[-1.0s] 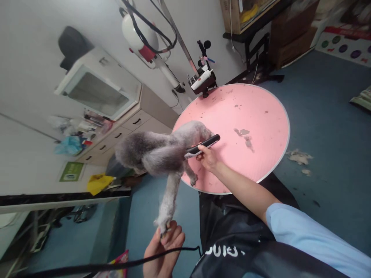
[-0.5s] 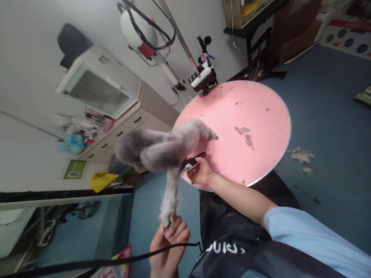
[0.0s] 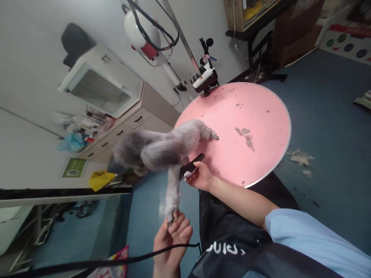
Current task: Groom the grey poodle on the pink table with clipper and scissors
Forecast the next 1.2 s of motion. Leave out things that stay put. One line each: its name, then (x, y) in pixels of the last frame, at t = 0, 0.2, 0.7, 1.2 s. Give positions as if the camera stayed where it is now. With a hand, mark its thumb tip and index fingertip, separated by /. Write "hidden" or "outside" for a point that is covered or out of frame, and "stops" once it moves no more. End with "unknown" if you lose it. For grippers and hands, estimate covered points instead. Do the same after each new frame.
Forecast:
black cordless hair clipper: (192, 166) (198, 160) (195, 169) (195, 174)
left hand: (168, 223)/(170, 219) (169, 221)/(171, 217) (177, 213)/(176, 219) (178, 206)/(183, 214)
right hand: (192, 163)/(190, 163) (196, 159)/(196, 160) (191, 168)/(192, 171) (193, 172)/(193, 173)

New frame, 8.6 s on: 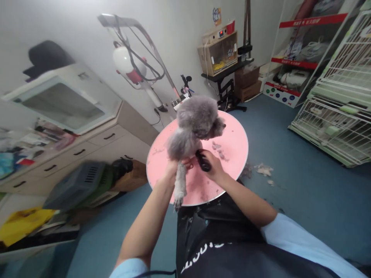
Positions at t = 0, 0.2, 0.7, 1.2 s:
grey poodle: (188, 137) (186, 139) (179, 140) (180, 138)
black cordless hair clipper: (203, 161) (192, 175) (182, 176) (186, 168)
left hand: (186, 147)/(184, 159) (179, 147)/(179, 158) (169, 154)/(169, 159) (172, 157)/(169, 160)
right hand: (199, 163)/(199, 154) (194, 171)/(189, 162) (191, 173)/(182, 165) (195, 172)/(188, 162)

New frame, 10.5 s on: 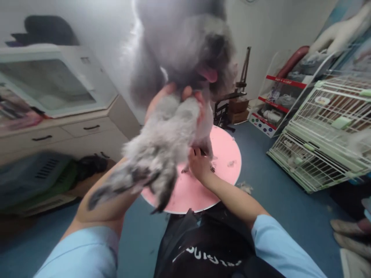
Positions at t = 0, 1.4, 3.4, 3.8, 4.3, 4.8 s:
grey poodle: (183, 89) hidden (179, 82) (179, 85) (183, 89) (184, 89)
black cordless hair clipper: hidden (193, 160) (233, 142) (226, 157) (208, 171) (195, 165)

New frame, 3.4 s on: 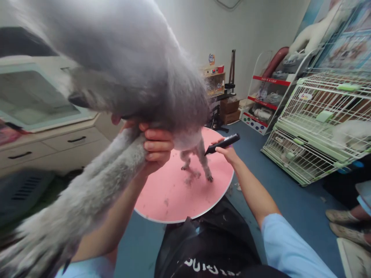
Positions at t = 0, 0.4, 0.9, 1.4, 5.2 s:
grey poodle: (154, 89) (154, 92) (159, 95) (160, 95) (164, 148)
black cordless hair clipper: (223, 144) (217, 159) (199, 176) (186, 171) (204, 165)
left hand: (136, 116)/(142, 129) (139, 120)/(143, 130) (144, 118)/(151, 121) (136, 118)/(143, 122) (207, 136)/(204, 142)
right hand: (214, 150)/(217, 145) (212, 164)/(212, 159) (199, 173)/(197, 165) (193, 169)/(188, 163) (202, 173)/(203, 169)

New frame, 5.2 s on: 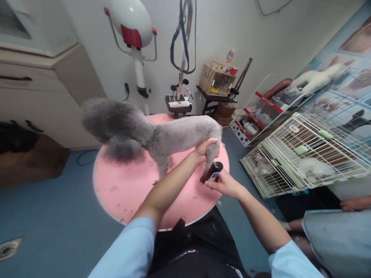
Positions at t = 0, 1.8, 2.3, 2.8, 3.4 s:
grey poodle: (165, 137) hidden hidden hidden (179, 132)
black cordless hair clipper: (211, 172) (219, 170) (233, 171) (220, 172) (215, 181)
right hand: (208, 181)/(208, 175) (206, 176)/(211, 168) (221, 169)/(229, 161) (212, 175)/(217, 167) (210, 182)/(211, 178)

